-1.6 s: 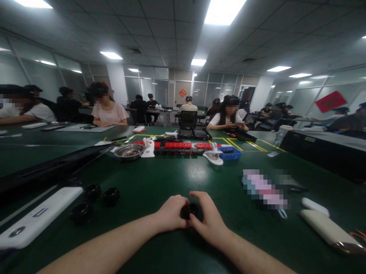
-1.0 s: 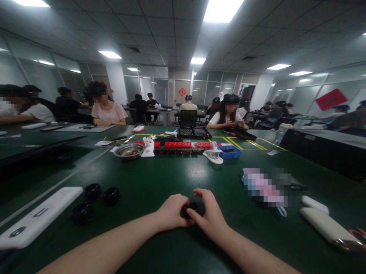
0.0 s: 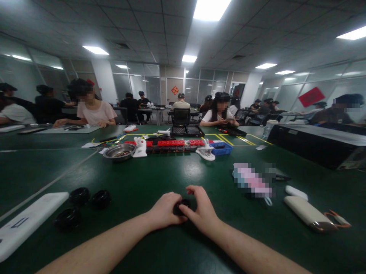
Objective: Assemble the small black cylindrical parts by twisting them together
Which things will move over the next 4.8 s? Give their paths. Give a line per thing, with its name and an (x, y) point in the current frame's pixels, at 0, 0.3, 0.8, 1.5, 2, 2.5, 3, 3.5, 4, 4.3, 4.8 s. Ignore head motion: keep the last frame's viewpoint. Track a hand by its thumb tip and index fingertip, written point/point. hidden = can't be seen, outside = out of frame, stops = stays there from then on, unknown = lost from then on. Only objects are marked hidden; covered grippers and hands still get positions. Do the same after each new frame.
right hand: (185, 206)/(185, 191) (189, 209)/(182, 192) (190, 212)/(182, 193) (187, 208)/(184, 191) (188, 206)/(185, 191) (188, 208)/(185, 191) (188, 209)/(184, 191) (189, 209)/(184, 190) (189, 207)/(186, 190) (186, 206)/(187, 188) (186, 208)/(185, 190)

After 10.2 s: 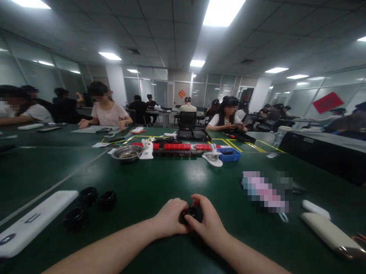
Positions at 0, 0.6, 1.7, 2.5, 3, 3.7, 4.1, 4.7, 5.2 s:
left hand: (190, 230)/(185, 219) (192, 232)/(186, 219) (189, 225)/(189, 214) stops

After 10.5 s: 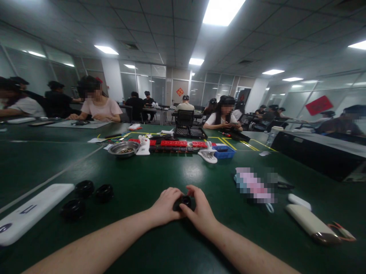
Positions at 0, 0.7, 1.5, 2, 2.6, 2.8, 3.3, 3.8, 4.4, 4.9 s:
black cylindrical threaded part: (184, 203) (179, 200) (106, 210) (95, 211) stops
black cylindrical threaded part: (85, 189) (85, 189) (85, 189) (85, 189) (85, 189) (85, 189) (93, 182) (151, 170) (181, 183) (178, 181)
black cylindrical threaded part: (104, 193) (104, 193) (104, 193) (104, 193) (104, 193) (104, 193) (107, 188) (177, 169) (197, 182) (196, 181)
left hand: (184, 215)/(184, 203) (185, 210)/(175, 203) (112, 216)/(100, 216) (105, 214)/(84, 206) (70, 179)/(72, 167) (71, 187)/(88, 170) (88, 190)/(99, 181) (151, 171)/(151, 168) (184, 190)/(178, 184) (181, 189)/(176, 182)
right hand: (186, 205)/(186, 188) (189, 200)/(190, 184) (188, 204)/(186, 190) (186, 205)/(184, 193) (161, 212)/(156, 198) (125, 204)/(120, 186) (105, 198)/(106, 181) (176, 170)/(178, 165) (195, 189)/(196, 175) (183, 177)/(186, 166)

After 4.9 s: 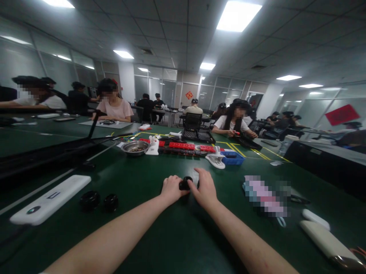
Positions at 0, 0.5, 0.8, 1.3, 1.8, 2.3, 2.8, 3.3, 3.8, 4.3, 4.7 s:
black cylindrical threaded part: (186, 183) (186, 185) (184, 189) (187, 215) (188, 219) (188, 212) (187, 210) (187, 211) stops
black cylindrical threaded part: (204, 185) (203, 183) (203, 183) (203, 183) (203, 183) (198, 174) (195, 170) stops
left hand: (188, 191)/(183, 184) (186, 192)/(185, 186) (183, 199)/(185, 190) (187, 233)/(190, 217) (189, 237)/(190, 217) (189, 227)/(189, 210) (187, 222)/(189, 212) (187, 227)/(189, 211) stops
right hand: (191, 179)/(194, 169) (186, 183)/(186, 171) (183, 190)/(185, 177) (193, 226)/(185, 203) (200, 206)/(197, 188) (194, 175)/(199, 165) (187, 210)/(190, 189) (191, 220)/(184, 195) (195, 221)/(184, 195) (192, 221)/(183, 200) (192, 219)/(183, 205)

